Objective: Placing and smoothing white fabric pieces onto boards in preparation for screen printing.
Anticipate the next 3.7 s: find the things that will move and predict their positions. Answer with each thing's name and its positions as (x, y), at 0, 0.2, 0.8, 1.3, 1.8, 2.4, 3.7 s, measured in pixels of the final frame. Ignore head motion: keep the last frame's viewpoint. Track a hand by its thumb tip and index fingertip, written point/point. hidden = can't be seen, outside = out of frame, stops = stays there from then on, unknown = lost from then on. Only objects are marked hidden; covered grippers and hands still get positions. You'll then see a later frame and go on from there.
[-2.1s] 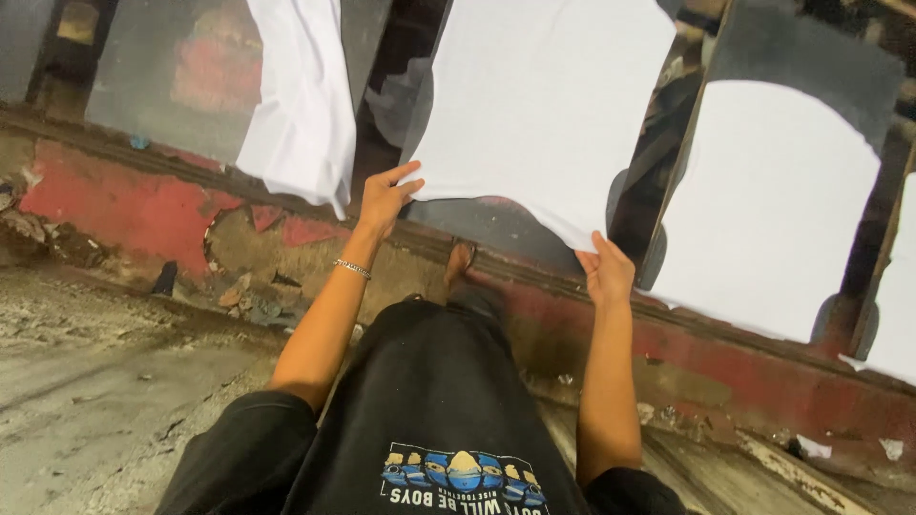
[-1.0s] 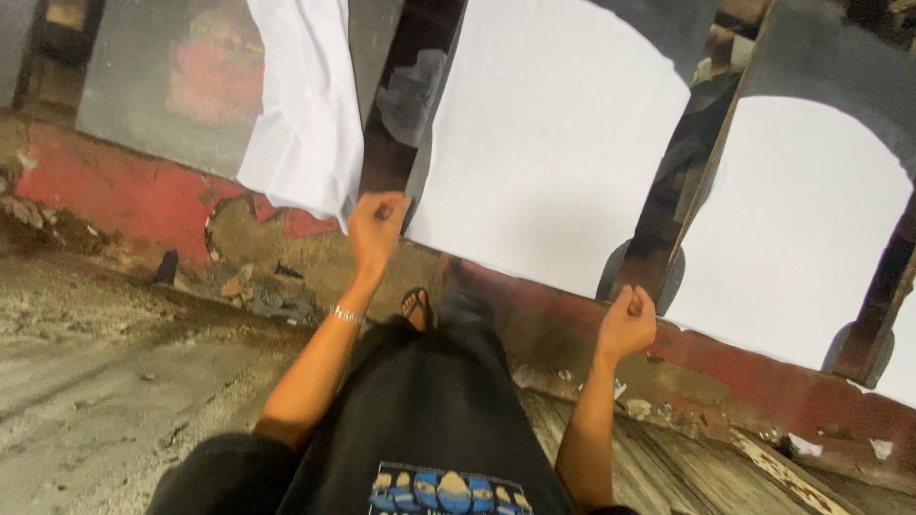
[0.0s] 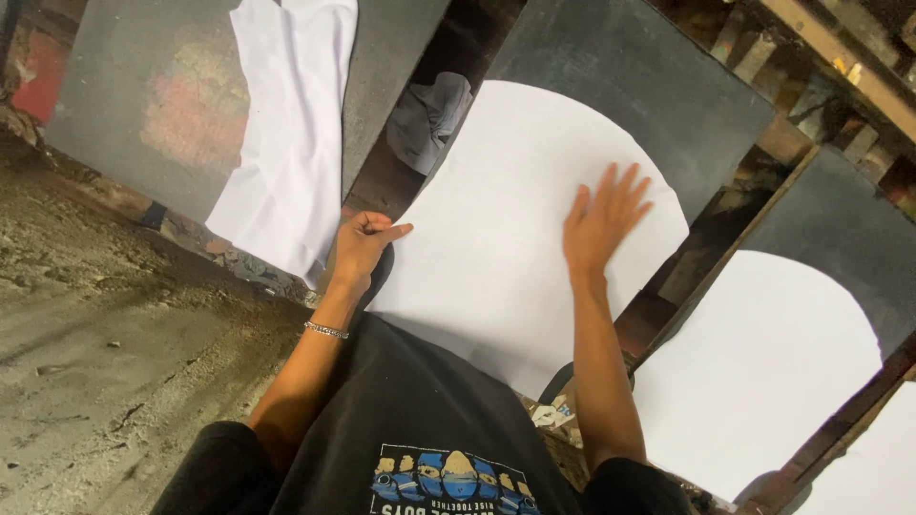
white fabric piece: (527, 236) (526, 235) (514, 251) stops
white fabric piece: (289, 132) (289, 132) (328, 121) (300, 135) (152, 226) outside outside
left hand: (407, 229)/(391, 226) (407, 227)/(390, 221) (242, 57)/(235, 71) (129, 172)/(129, 153) outside/(61, 104) outside (79, 85)/(79, 50)
right hand: (591, 186)/(624, 166) (472, 161)/(489, 128) (302, 165)/(311, 149) (203, 188)/(214, 198) (20, 328)/(26, 340) (271, 25)/outside (298, 183)/(328, 194)

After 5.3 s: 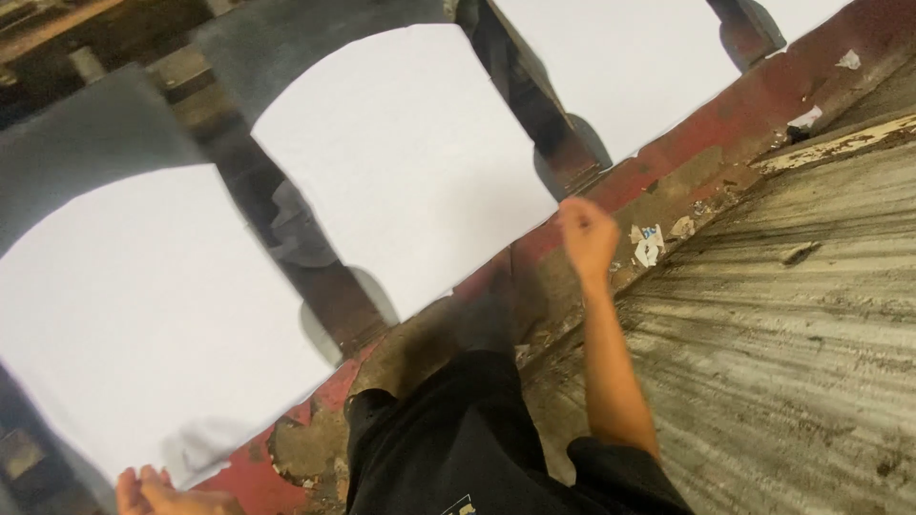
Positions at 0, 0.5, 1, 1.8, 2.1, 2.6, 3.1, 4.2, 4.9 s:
white fabric piece: (150, 322) (150, 322) (150, 322) (150, 322) (107, 345) (114, 323) (134, 320) (160, 329) (160, 329)
right hand: (556, 209)/(550, 205) outside outside (334, 233)/(326, 223) (211, 305)/(200, 290) (35, 390)/(14, 358) outside outside outside

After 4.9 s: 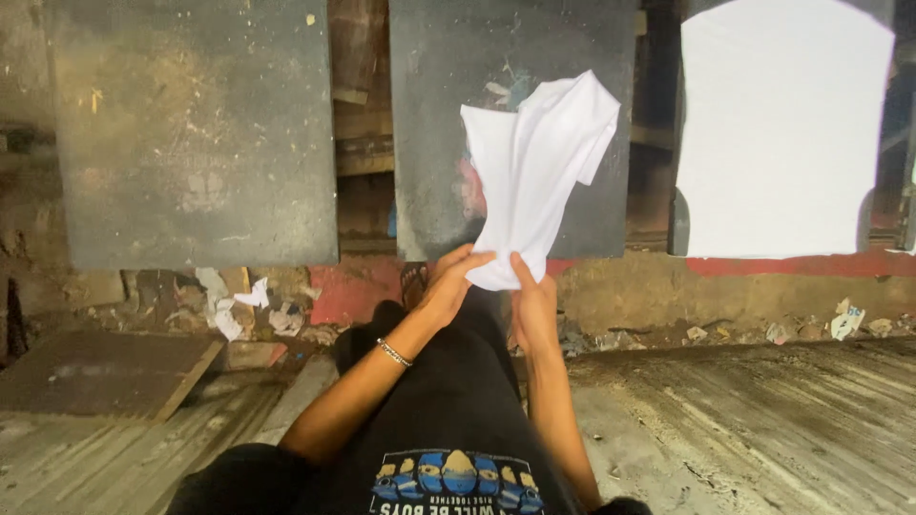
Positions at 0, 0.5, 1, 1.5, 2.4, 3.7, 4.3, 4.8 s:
white fabric piece: (532, 172) (558, 257) (603, 165) outside (518, 57) (517, 126) (520, 93) (518, 98)
left hand: (500, 263)/(500, 257) (444, 210)/(457, 226) (487, 89)/(472, 99) outside (435, 187)/(423, 176) (391, 153)/(380, 141) outside outside/(394, 1)
right hand: (518, 253)/(509, 249) (679, 327)/(669, 333) (845, 59)/(804, 59) outside (607, 177)/(610, 179) (670, 147)/(663, 145) (648, 2)/(650, 12) (649, 5)/(647, 16)

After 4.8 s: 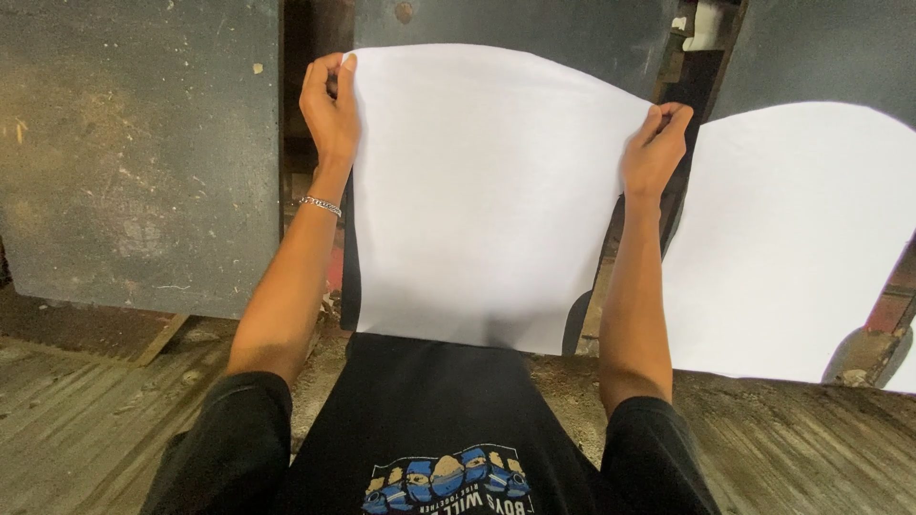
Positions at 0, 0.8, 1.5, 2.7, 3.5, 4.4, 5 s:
white fabric piece: (484, 197) (473, 211) (507, 218) (543, 233) (543, 233) hidden hidden
left hand: (347, 64)/(352, 67) (420, 306)/(417, 264) (66, 355)/(79, 331) outside outside unknown
right hand: (660, 111)/(656, 120) (460, 280)/(504, 265) (383, 223)/(400, 228) (154, 201)/(140, 192) outside unknown

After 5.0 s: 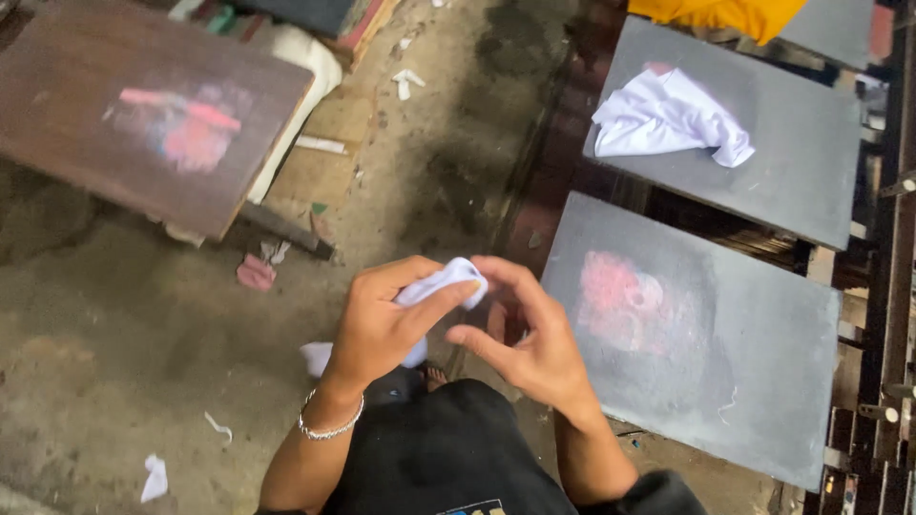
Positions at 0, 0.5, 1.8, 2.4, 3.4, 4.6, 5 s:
white fabric piece: (429, 293) (499, 217) outside (759, 381) (615, 333) (637, 332) (648, 321)
left hand: (474, 284)/(460, 290) (492, 69)/(513, 66) outside (738, 251)/(710, 260) (541, 199)/(562, 204) (621, 225)/(618, 216) (625, 218)/(619, 212)
right hand: (455, 335)/(481, 265) (512, 144)/(510, 130) outside (659, 425)/(655, 423) (494, 365)/(501, 375) (556, 423)/(553, 425) (582, 405)/(579, 419)

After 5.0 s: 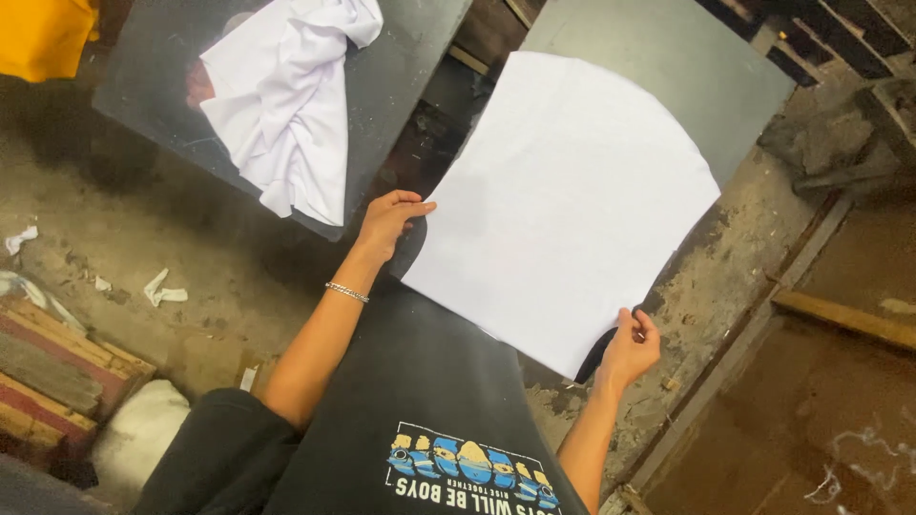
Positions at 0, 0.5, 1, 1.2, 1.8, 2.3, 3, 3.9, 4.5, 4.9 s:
white fabric piece: (291, 103) (291, 103) (327, 119) (301, 106) (240, 101) (219, 164) outside outside (280, 104) (294, 101)
left hand: (434, 210)/(420, 200) (330, 106)/(316, 91) (281, 48)/(275, 49) (206, 15)/(214, 25) (104, 95)/(111, 107) (92, 10)/(136, 37) outside (153, 16)/outside (98, 136)/(100, 111) (105, 149)/(100, 126)
right hand: (627, 315)/(639, 319) (627, 298)/(631, 304) (336, 25)/(360, 60) (359, 28)/(367, 27) (149, 119)/(133, 122) (179, 213)/(217, 209) outside (381, 133)/(393, 141) (334, 235)/(352, 236) (322, 252)/(335, 254)

